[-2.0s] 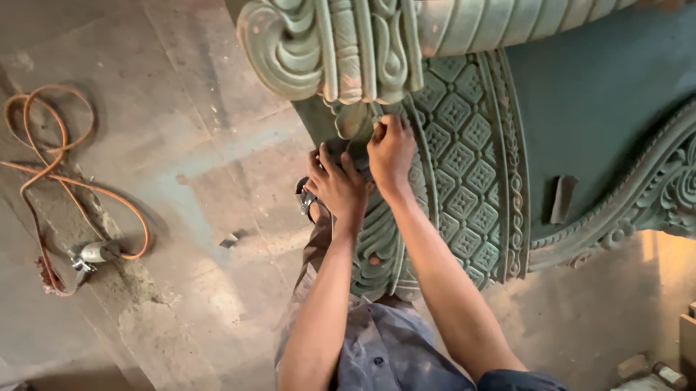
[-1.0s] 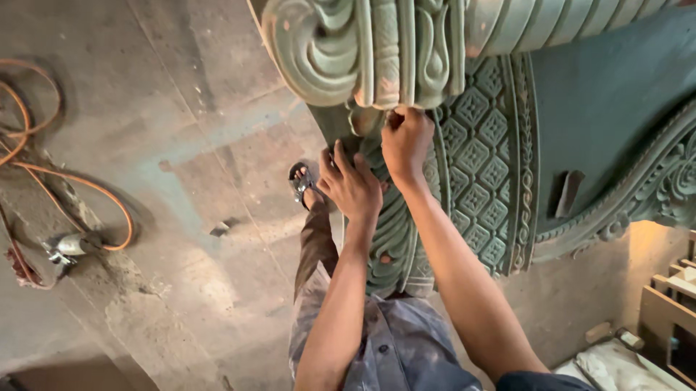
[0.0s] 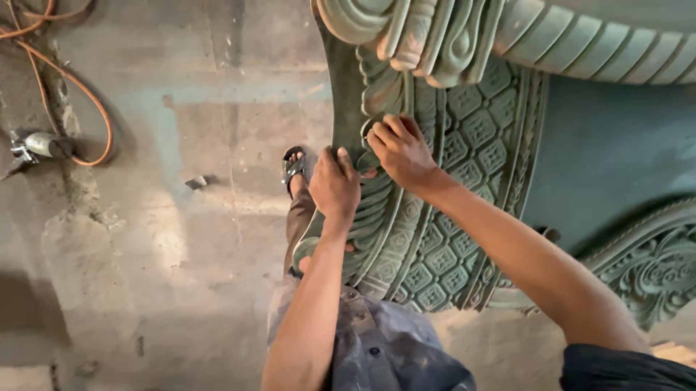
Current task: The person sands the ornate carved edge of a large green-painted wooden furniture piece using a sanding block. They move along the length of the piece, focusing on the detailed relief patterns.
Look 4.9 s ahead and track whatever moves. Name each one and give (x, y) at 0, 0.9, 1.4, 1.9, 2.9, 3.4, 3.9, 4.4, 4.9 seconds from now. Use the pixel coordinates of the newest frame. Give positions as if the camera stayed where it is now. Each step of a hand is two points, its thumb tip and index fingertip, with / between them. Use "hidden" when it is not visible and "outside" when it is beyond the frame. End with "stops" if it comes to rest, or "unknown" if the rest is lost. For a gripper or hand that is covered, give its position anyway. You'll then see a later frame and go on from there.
small piece of sandpaper: (371, 131) (369, 135) (381, 134) (403, 122) (405, 128) (377, 147) (397, 133) (376, 149) (388, 139)
left hand: (342, 151)/(334, 154) (331, 139)/(333, 159) (331, 137)/(334, 159) (331, 136)/(332, 158) (333, 140)/(334, 163) (333, 140)/(334, 163) (332, 140)/(334, 163) stops
right hand: (382, 149)/(373, 137) (378, 147)/(374, 140) (392, 142)/(383, 135) (405, 128)/(400, 119) (407, 130)/(401, 124) (393, 161)/(376, 147) (406, 145)/(394, 130) (393, 164)/(376, 149) (397, 154)/(386, 136)

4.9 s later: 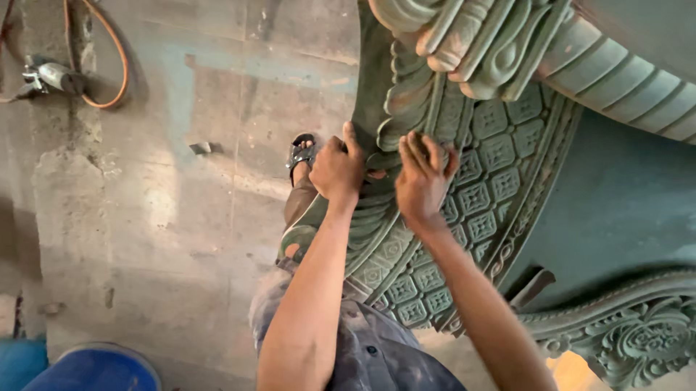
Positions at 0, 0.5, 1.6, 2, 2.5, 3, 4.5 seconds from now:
small piece of sandpaper: (406, 141) (383, 135) (386, 137) (390, 136) (377, 135) (383, 136) (398, 111)
right hand: (411, 159)/(404, 138) (382, 157)/(381, 131) (383, 156)/(384, 133) (397, 156)/(388, 132) (384, 152)/(375, 135) (386, 155)/(381, 133) (403, 136)/(397, 110)

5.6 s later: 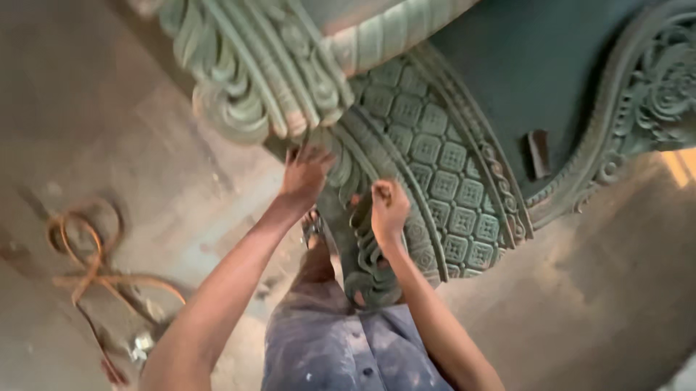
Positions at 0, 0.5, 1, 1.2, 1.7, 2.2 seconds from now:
left hand: (320, 172)/(334, 159) (311, 178)/(338, 161) (303, 179)/(329, 173) (304, 179)/(326, 172) (300, 172)/(327, 164) (302, 177)/(321, 172)
right hand: (376, 186)/(376, 186) (370, 190)/(371, 184) (359, 195)/(366, 191) (352, 198)/(361, 193) (346, 204)/(356, 198) (345, 204)/(355, 198)

